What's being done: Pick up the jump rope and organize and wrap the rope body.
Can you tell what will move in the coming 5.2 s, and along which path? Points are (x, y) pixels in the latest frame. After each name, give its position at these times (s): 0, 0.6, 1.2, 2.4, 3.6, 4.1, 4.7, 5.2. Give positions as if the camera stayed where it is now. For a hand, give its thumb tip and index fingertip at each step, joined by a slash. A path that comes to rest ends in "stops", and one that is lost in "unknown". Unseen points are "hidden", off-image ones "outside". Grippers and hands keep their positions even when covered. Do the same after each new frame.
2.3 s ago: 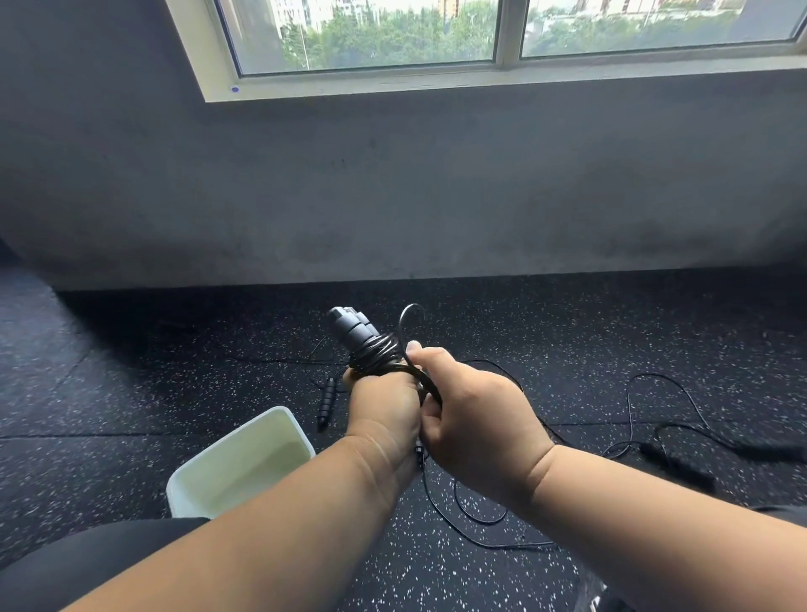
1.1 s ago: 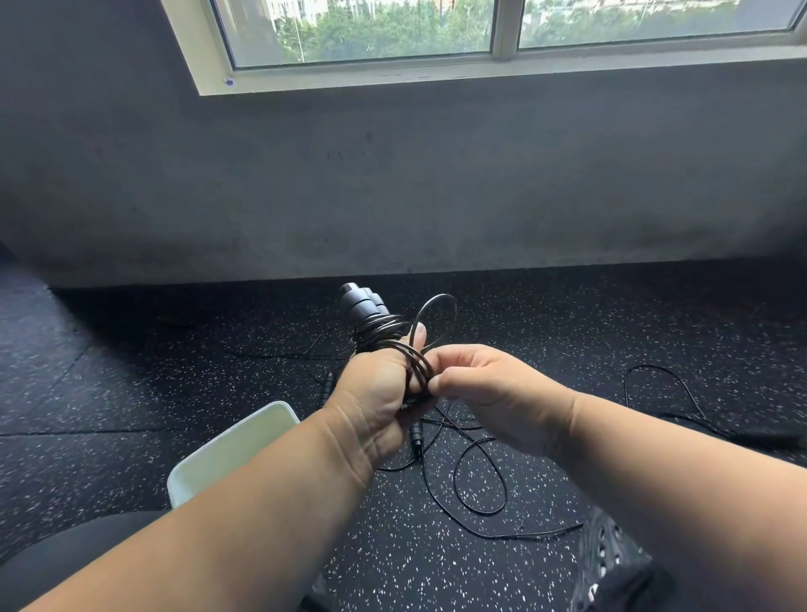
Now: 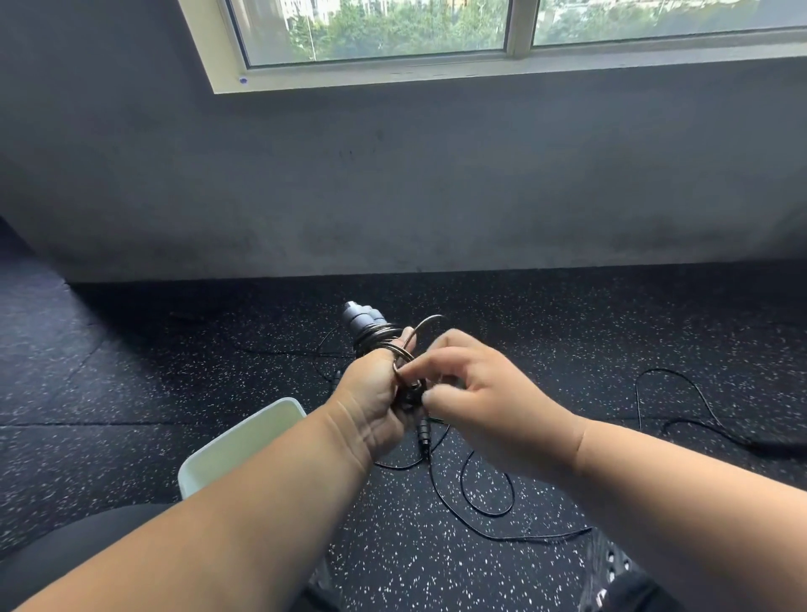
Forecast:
black jump rope with foam handles: (382, 344) (382, 332) (428, 320) (420, 329) (472, 335) (458, 319) (427, 325) (442, 337)
left hand: (420, 332)/(428, 341) (426, 323)/(427, 338) (459, 336)/(466, 327) (449, 354)/(397, 309) (547, 352)/(481, 297) (458, 341)/(470, 298) (477, 308)/(422, 283) (466, 361)/(466, 305)
right hand: (420, 393)/(402, 391) (389, 390)/(410, 404) (524, 239)/(527, 247) (482, 297)/(477, 294) (484, 273)/(472, 285) (531, 247)/(503, 264) (466, 293)/(462, 284) (494, 242)/(488, 252)

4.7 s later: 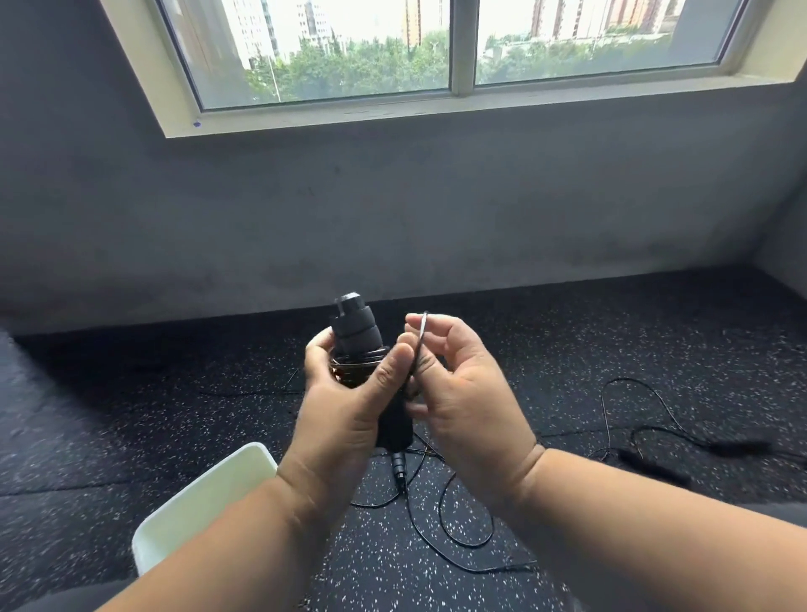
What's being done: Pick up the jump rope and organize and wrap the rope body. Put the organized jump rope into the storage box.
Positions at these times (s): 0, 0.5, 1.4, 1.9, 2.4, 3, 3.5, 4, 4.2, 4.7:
black jump rope with foam handles: (368, 368) (387, 379) (431, 421) (409, 402) (386, 393) (363, 399) (350, 441) (248, 481) (245, 487) (283, 500)
left hand: (413, 350)/(366, 325) (405, 404)/(411, 343) (424, 445)/(441, 364) (438, 402)/(417, 349) (384, 331)/(390, 333) (357, 341)/(378, 352) (362, 408)/(378, 410) (253, 461)/(253, 465) (243, 467)/(244, 465) (242, 495)/(231, 509)
right hand: (401, 336)/(402, 325) (426, 284)/(423, 293) (444, 361)/(441, 360) (412, 336)/(403, 333) (396, 333)/(397, 359) (388, 361)/(368, 357) (362, 382)/(347, 404) (360, 416)/(358, 422) (359, 425)/(358, 431) (365, 434)/(364, 440)

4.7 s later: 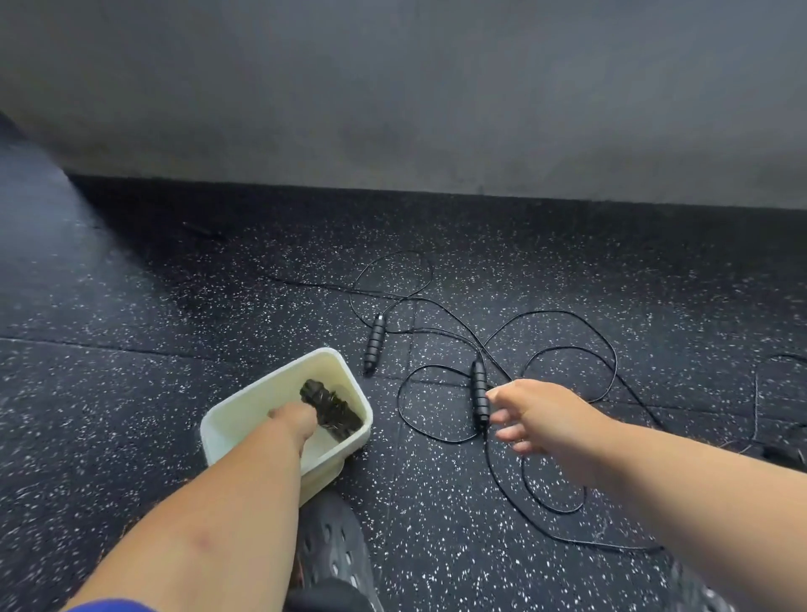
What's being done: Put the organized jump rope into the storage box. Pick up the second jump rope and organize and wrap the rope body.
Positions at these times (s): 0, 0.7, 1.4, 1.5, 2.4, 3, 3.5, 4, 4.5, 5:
black jump rope with foam handles: (483, 394) (483, 394) (483, 394) (483, 394) (486, 388) (646, 354) (678, 290) (689, 391) (577, 344) (650, 450)
white plastic storage box: (285, 425) (310, 420) (328, 427) stops
left hand: (309, 407)/(295, 415) (350, 461)/(359, 445) (486, 437)/(472, 417) (504, 441)/(487, 419) (496, 402)/(480, 406) (639, 408)/(662, 381) (730, 478)/(763, 382) (770, 591)/(769, 503) (616, 445)/(592, 421) (757, 539)/outside
right hand: (491, 402)/(483, 405) (525, 405)/(518, 410) (589, 417)/(581, 422) (602, 417)/(593, 423) (621, 417)/(612, 420) (636, 389)/(673, 341) (708, 386)/(721, 311) outside outside outside

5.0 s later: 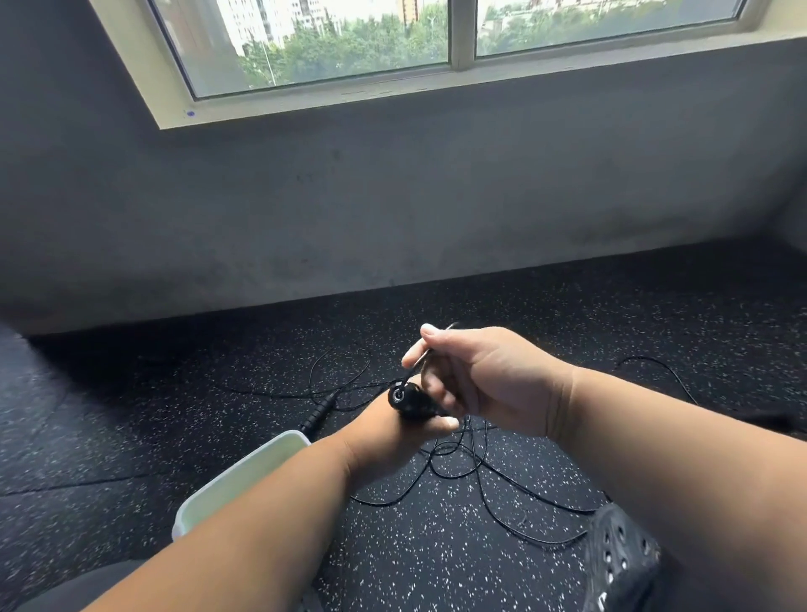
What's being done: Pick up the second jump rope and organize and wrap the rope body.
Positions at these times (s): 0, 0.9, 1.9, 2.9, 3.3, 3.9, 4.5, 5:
black jump rope with foam handles: (412, 399) (385, 325) (377, 357) (334, 335) (421, 402) (311, 338) (366, 359) (327, 339)
left hand: (460, 426)/(460, 404) (436, 354)/(441, 342) (411, 397)/(409, 381) (368, 362)/(366, 353) (447, 448)/(450, 428) (337, 364)/(345, 342) (398, 381)/(407, 351) (359, 359)/(368, 319)
right hand: (423, 330)/(410, 367) (458, 385)/(431, 352) (439, 383)/(394, 390) (386, 386)/(398, 427) (439, 257)/(423, 287) (446, 360)/(455, 400) (445, 302)/(424, 338) (436, 308)/(423, 339)

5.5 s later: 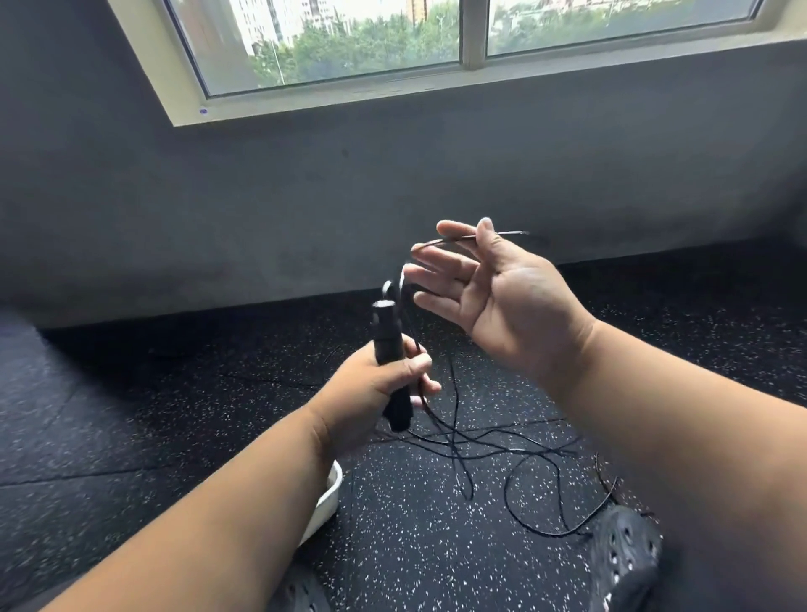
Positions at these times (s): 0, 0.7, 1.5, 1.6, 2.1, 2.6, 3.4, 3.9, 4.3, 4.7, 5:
black jump rope with foam handles: (392, 363) (373, 354) (385, 354) (376, 341) (372, 374) (409, 421) (406, 382) (401, 396) (408, 383) (447, 416) (474, 422)
left hand: (436, 362)/(423, 356) (416, 345)/(390, 307) (430, 342)/(408, 353) (414, 320)/(397, 333) (406, 352)/(407, 348) (437, 402)/(446, 392) (418, 361)/(432, 357) (421, 362)/(436, 365) (423, 349)/(439, 350) (471, 391)/(470, 391) (425, 432)/(410, 338)
right hand: (479, 219)/(435, 232) (456, 261)/(429, 297) (442, 324)/(424, 341) (423, 390)/(401, 387) (444, 313)/(417, 336) (478, 262)/(445, 277) (420, 373)/(413, 352) (409, 388)/(394, 364) (436, 337)/(414, 324) (413, 361)/(418, 375) (421, 384)/(436, 391)

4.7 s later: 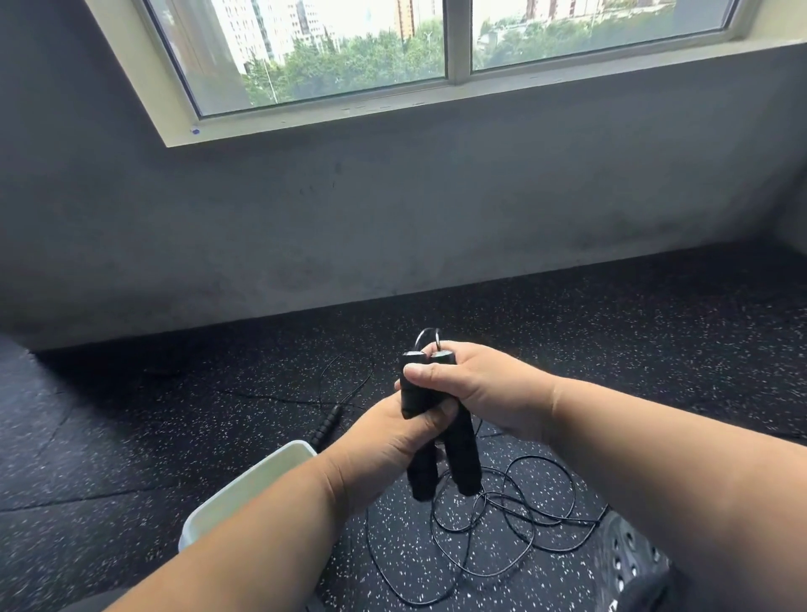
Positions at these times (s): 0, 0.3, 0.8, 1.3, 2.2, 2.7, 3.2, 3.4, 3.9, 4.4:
black jump rope with foam handles: (440, 425) (467, 430) (480, 458) (455, 441) (453, 437) (425, 415) (392, 349) (392, 335) (337, 338) (400, 421)
left hand: (462, 399)/(463, 399) (419, 442)/(403, 349) (432, 446)/(443, 368) (413, 422)/(412, 374) (406, 422)/(415, 375) (414, 441)/(417, 360) (401, 392)/(374, 374) (422, 381)/(404, 371) (336, 375)/(318, 352) (386, 469)/(390, 424)
right hand: (405, 372)/(411, 385) (414, 395)/(430, 401) (416, 447)/(421, 435) (420, 455)/(416, 427) (404, 459)/(415, 414) (429, 451)/(445, 411) (415, 391)/(446, 278) (385, 455)/(406, 358) (389, 419)/(424, 434) (411, 387)/(439, 387)

